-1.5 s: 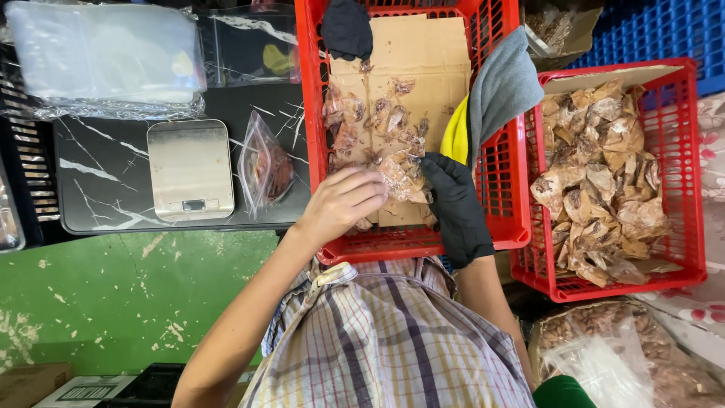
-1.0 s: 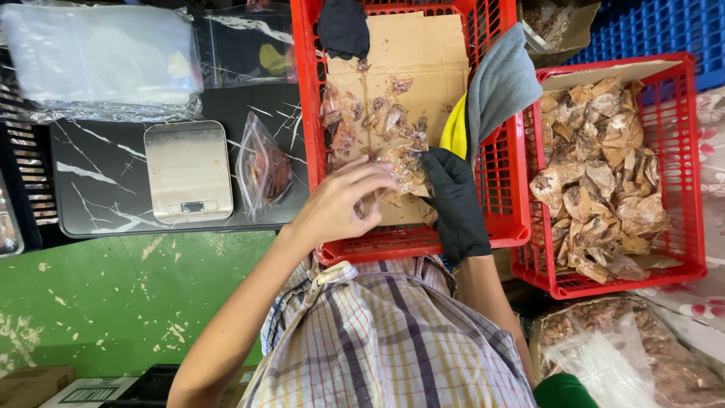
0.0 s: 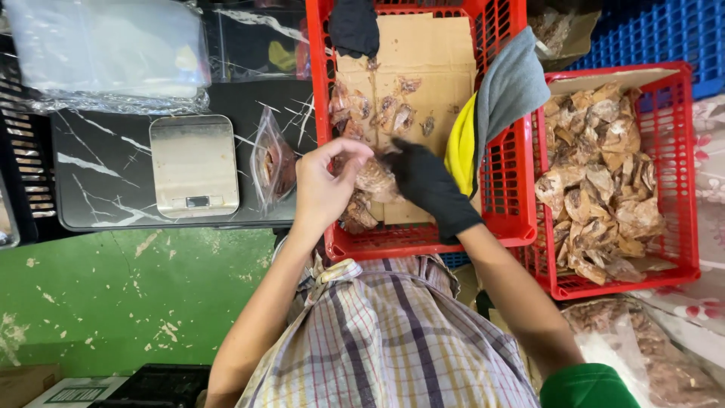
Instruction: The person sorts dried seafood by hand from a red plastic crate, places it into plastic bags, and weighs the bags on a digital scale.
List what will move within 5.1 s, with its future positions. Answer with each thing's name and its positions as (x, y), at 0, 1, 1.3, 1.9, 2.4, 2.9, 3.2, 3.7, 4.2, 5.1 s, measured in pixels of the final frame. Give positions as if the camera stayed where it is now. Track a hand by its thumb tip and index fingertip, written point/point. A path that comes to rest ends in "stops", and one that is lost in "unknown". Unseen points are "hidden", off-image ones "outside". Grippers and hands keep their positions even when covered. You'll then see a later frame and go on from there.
broad round dried fish piece: (375, 178) (403, 155) (404, 158) (410, 117) (411, 132) (401, 122) (403, 119) (404, 124) (420, 136) (430, 122)
gray and yellow cloth: (498, 100) (498, 100) (502, 98) (499, 104) (503, 94) (496, 110) (499, 118) (499, 107) (484, 114) (499, 106)
left hand: (363, 158)/(375, 150) (381, 152)/(386, 159) (381, 158)/(384, 170) (406, 132)/(408, 140) (396, 140)/(405, 156) (398, 133)/(399, 140) (399, 132)/(400, 140) (400, 127)/(404, 136) (403, 138)/(408, 152) (406, 129)/(410, 146)
right hand: (394, 167)/(386, 165) (445, 123)/(429, 127) (419, 180)/(435, 171) (412, 132)/(409, 126) (464, 88)/(451, 88) (415, 114)/(415, 130) (404, 119)/(405, 132) (413, 92)/(408, 100) (467, 89)/(462, 86) (470, 102)/(463, 98)

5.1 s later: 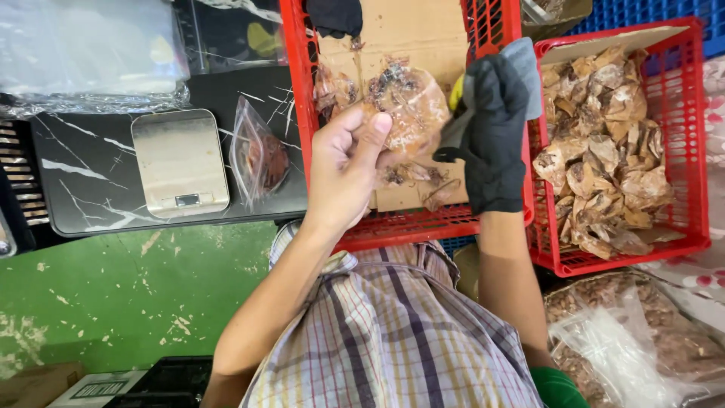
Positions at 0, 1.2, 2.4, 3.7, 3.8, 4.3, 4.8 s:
broad round dried fish piece: (408, 110) (407, 114) (399, 140) (412, 122) (415, 123) (400, 128) (411, 146)
gray and yellow cloth: (487, 85) (490, 128) (495, 108) (476, 125) (467, 132) (472, 122) (487, 111)
left hand: (384, 119)/(389, 137) (382, 123)/(394, 121) (375, 175)/(405, 118) (396, 121)/(415, 87) (399, 121)/(418, 88) (418, 107)/(425, 96) (420, 123)/(427, 110)
right hand: (455, 83)/(448, 80) (440, 137)/(455, 125) (425, 71)/(415, 91) (474, 82)/(469, 93) (471, 81)/(467, 91) (435, 114)/(440, 102) (440, 95)/(444, 95)

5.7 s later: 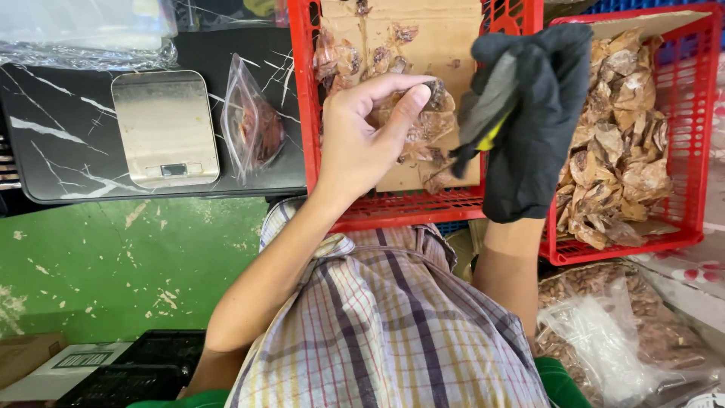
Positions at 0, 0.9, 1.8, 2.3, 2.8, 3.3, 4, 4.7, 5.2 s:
broad round dried fish piece: (424, 113) (435, 129) (333, 94) (349, 138) (365, 130) (345, 148) (394, 129) (380, 112) (365, 125)
gray and yellow cloth: (489, 104) (483, 143) (512, 100) stops
small dried fish scrap: (439, 178) (439, 178) (401, 134) (386, 118) (402, 111) (390, 130) (394, 143) (400, 158) (400, 158)
left hand: (424, 92)/(434, 83) (405, 75)/(458, 85) (344, 93)/(349, 70) (350, 129)/(351, 114) (374, 120)/(352, 91) (346, 137)/(333, 121) (409, 120)/(394, 103) (393, 116)/(386, 108) (351, 113)/(350, 128)
right hand: (530, 55)/(539, 48) (479, 95)/(483, 86) (393, 162)/(399, 123) (379, 135)/(385, 114) (377, 120)/(392, 94) (398, 114)/(406, 115) (423, 117)/(403, 109) (384, 119)/(396, 70) (392, 114)/(379, 100)

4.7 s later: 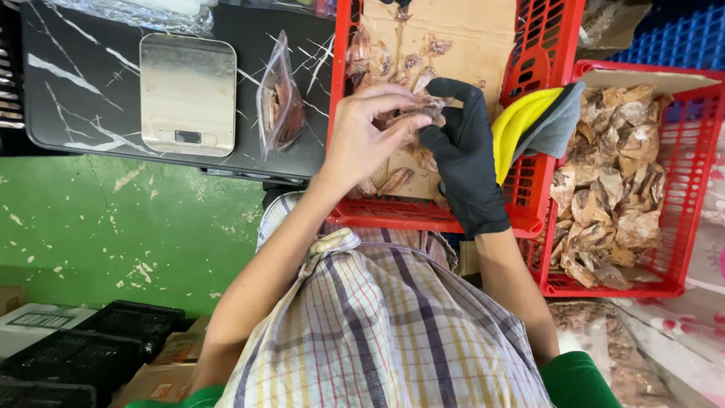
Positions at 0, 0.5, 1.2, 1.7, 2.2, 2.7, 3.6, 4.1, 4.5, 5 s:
broad round dried fish piece: (415, 114) (392, 126) (401, 136) (398, 127) (385, 128) (378, 121) (294, 64) (257, 100) (257, 126) (233, 113)
clear zip bag of dried fish: (280, 101) (280, 101) (280, 101) (280, 101) (280, 101) (280, 101) (283, 85) (262, 132) (249, 158) (221, 130)
left hand: (428, 120)/(422, 111) (382, 112)/(378, 126) (392, 116)/(393, 123) (394, 115)/(386, 111) (377, 112)/(384, 117) (380, 134)/(370, 136) (255, 104)/(253, 124) (242, 123)/(248, 116) (235, 89)/(232, 98) (122, 109)/(118, 86)
right hand: (416, 122)/(437, 77) (423, 120)/(412, 104) (402, 142)/(406, 120) (400, 129)/(404, 110) (391, 122)/(401, 109) (366, 146)/(378, 114) (290, 71)/(289, 43) (256, 98)/(247, 86) (247, 99)/(226, 73) (238, 104)/(257, 124)

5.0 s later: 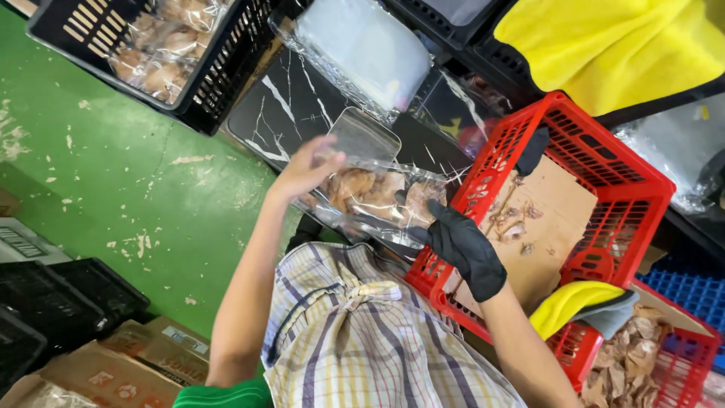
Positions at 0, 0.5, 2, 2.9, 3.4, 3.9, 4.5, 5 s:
broad round dried fish piece: (424, 202) (417, 196) (397, 224) (387, 212) (364, 216) (364, 201) hidden hidden
clear zip bag of dried fish: (379, 197) (384, 183) (377, 217) (381, 206) (366, 212) (373, 203) (433, 196) (435, 192)
left hand: (346, 158)/(340, 139) (361, 161)/(355, 123) (426, 196)/(424, 193) (327, 210)/(360, 190) (347, 200)/(361, 191) (356, 213)/(348, 196) (424, 207)/(424, 183) (393, 212)/(380, 183)
right hand: (429, 198)/(438, 218) (422, 200)/(418, 192) (458, 218)/(447, 214) (437, 207)/(418, 204) (391, 187)/(380, 197) (400, 196)/(401, 185) (534, 207)/(536, 197) (496, 195)/(504, 184)

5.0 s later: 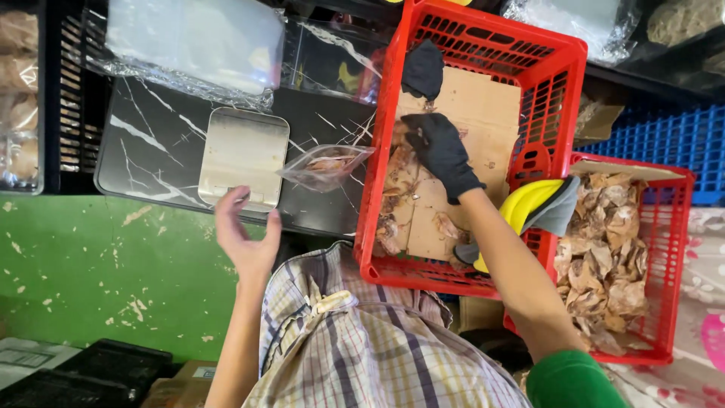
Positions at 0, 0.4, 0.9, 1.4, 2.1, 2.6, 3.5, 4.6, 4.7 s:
long pale dried fish piece: (403, 134) (444, 161) (447, 174) (464, 175) (469, 186) (501, 164) (470, 183) (512, 179) (504, 177)
pinkish dried fish piece: hidden hidden (433, 169) (433, 169) (433, 169) (423, 156) (413, 144) (490, 183) (486, 183)
left hand: (280, 209)/(245, 188) (427, 188)/(416, 163) (428, 185)/(426, 182) (441, 200)/(444, 197) (445, 215)/(454, 217) (480, 162)/(484, 158) (400, 133)/(398, 139) (467, 160)/(468, 161) (469, 162)/(470, 163)
right hand: (404, 133)/(406, 119) (460, 158)/(456, 139) (462, 177)/(465, 157) (469, 173)/(485, 168) (462, 182)/(487, 185) (499, 176)/(513, 167) (480, 177)/(486, 178) (492, 172)/(500, 171) (488, 171)/(495, 164)

